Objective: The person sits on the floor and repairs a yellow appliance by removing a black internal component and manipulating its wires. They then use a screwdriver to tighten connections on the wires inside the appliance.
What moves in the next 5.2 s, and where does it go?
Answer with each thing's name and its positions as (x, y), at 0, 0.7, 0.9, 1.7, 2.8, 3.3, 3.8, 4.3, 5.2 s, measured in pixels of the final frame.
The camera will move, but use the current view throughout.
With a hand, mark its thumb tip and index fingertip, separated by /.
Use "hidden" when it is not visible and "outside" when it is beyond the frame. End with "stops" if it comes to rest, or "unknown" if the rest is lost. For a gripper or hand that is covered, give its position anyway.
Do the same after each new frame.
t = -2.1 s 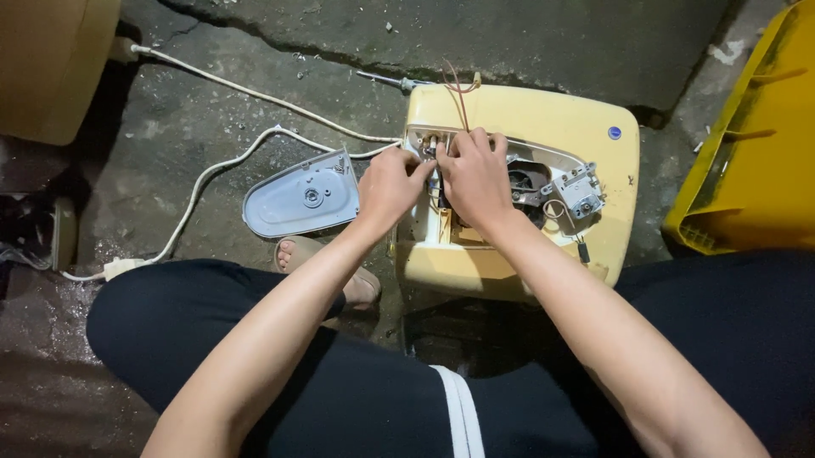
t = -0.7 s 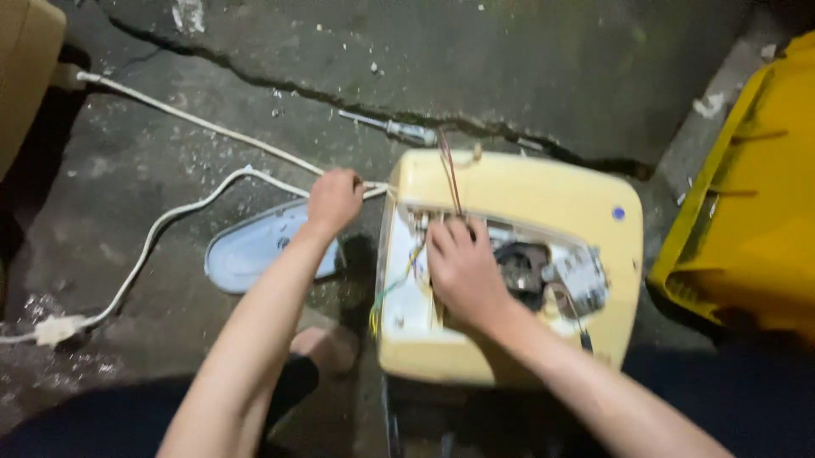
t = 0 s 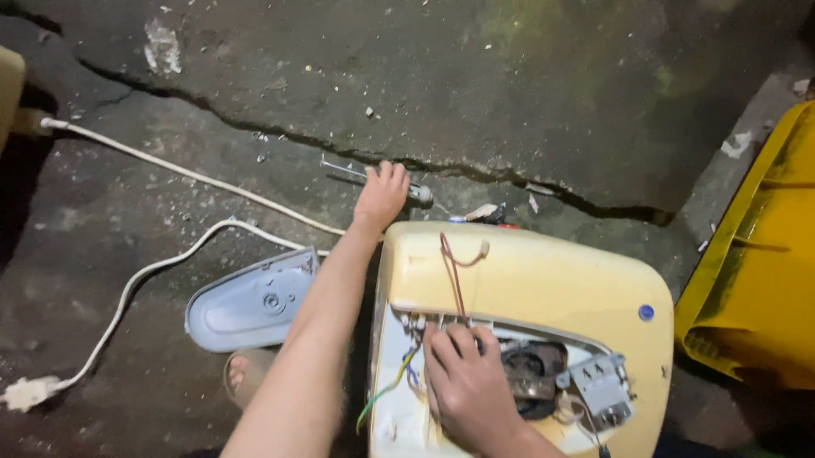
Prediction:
screwdriver with silver-capped handle: (388, 186) outside outside outside outside (388, 456) (379, 433) (363, 437) (342, 391)
left hand: (398, 185)/(397, 175) (347, 411)/(303, 363) (384, 445)/(375, 424) (407, 437)/(392, 410) (404, 413)/(409, 390) (419, 411)/(423, 386) (409, 400)/(412, 378) (403, 406)/(408, 385) (392, 376)/(384, 348)
right hand: (426, 375)/(425, 330) (417, 347)/(416, 321) (419, 357)/(415, 328) (420, 347)/(419, 318) (416, 354)/(418, 328) (419, 351)/(422, 335) (418, 339)/(416, 329) (424, 328)/(422, 329) (436, 319)/(422, 319)

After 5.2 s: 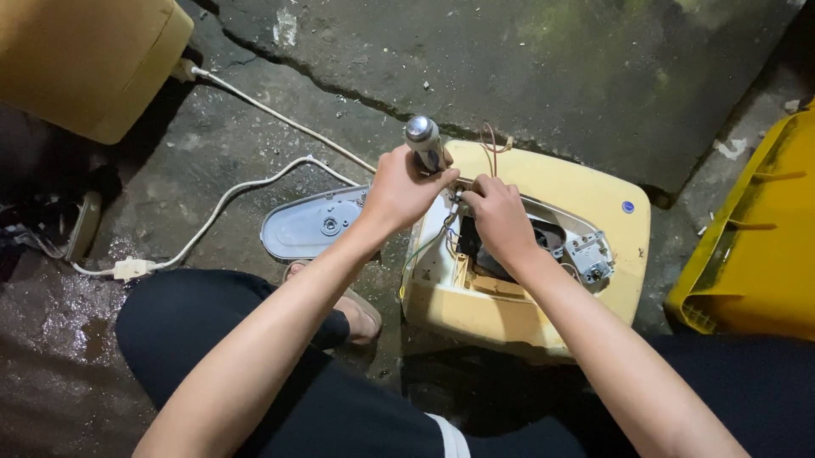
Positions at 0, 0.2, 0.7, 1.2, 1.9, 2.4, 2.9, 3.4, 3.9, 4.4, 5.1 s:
screwdriver with silver-capped handle: (432, 155) (429, 151) (424, 144) (424, 141) (457, 177) (448, 183) (429, 165) (424, 176) (421, 174) (437, 167) (454, 173)
left hand: (455, 175)/(450, 166) (451, 168)/(448, 160) (448, 160)/(439, 153) (455, 146)/(428, 161) (466, 197)/(457, 193) (454, 206)/(470, 189) (449, 190)/(444, 165) (444, 192)/(449, 177) (439, 192)/(442, 180) (451, 188)/(447, 169) (455, 192)/(456, 184)
right hand: (477, 196)/(466, 199) (476, 196)/(465, 200) (471, 198)/(466, 201) (473, 197)/(466, 199) (491, 194)/(478, 182) (462, 211)/(420, 161) (408, 181)/(409, 145) (411, 190)/(410, 160) (411, 190)/(391, 160) (425, 174)/(420, 145) (450, 183)/(437, 155)

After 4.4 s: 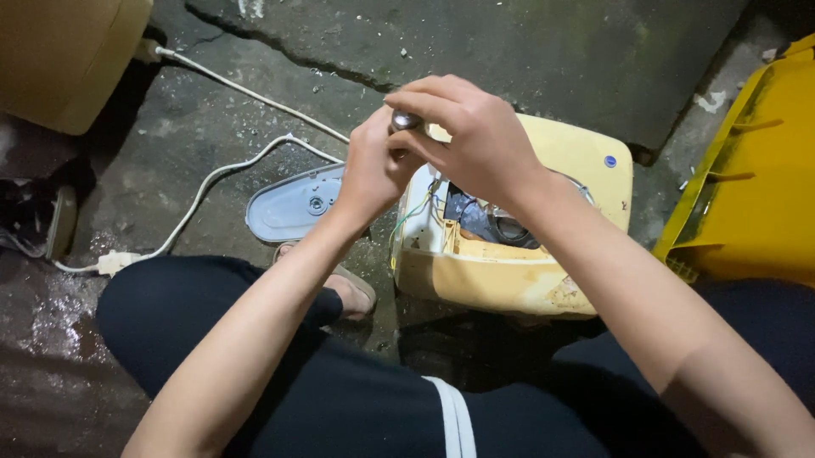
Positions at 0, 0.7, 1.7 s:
screwdriver with silver-capped handle: (411, 129) (430, 133) (437, 125)
left hand: (429, 151)/(423, 131) (433, 156)/(433, 147) (432, 153)/(442, 115)
right hand: (399, 135)/(392, 103) (425, 141)/(409, 111) (420, 131)/(426, 98)

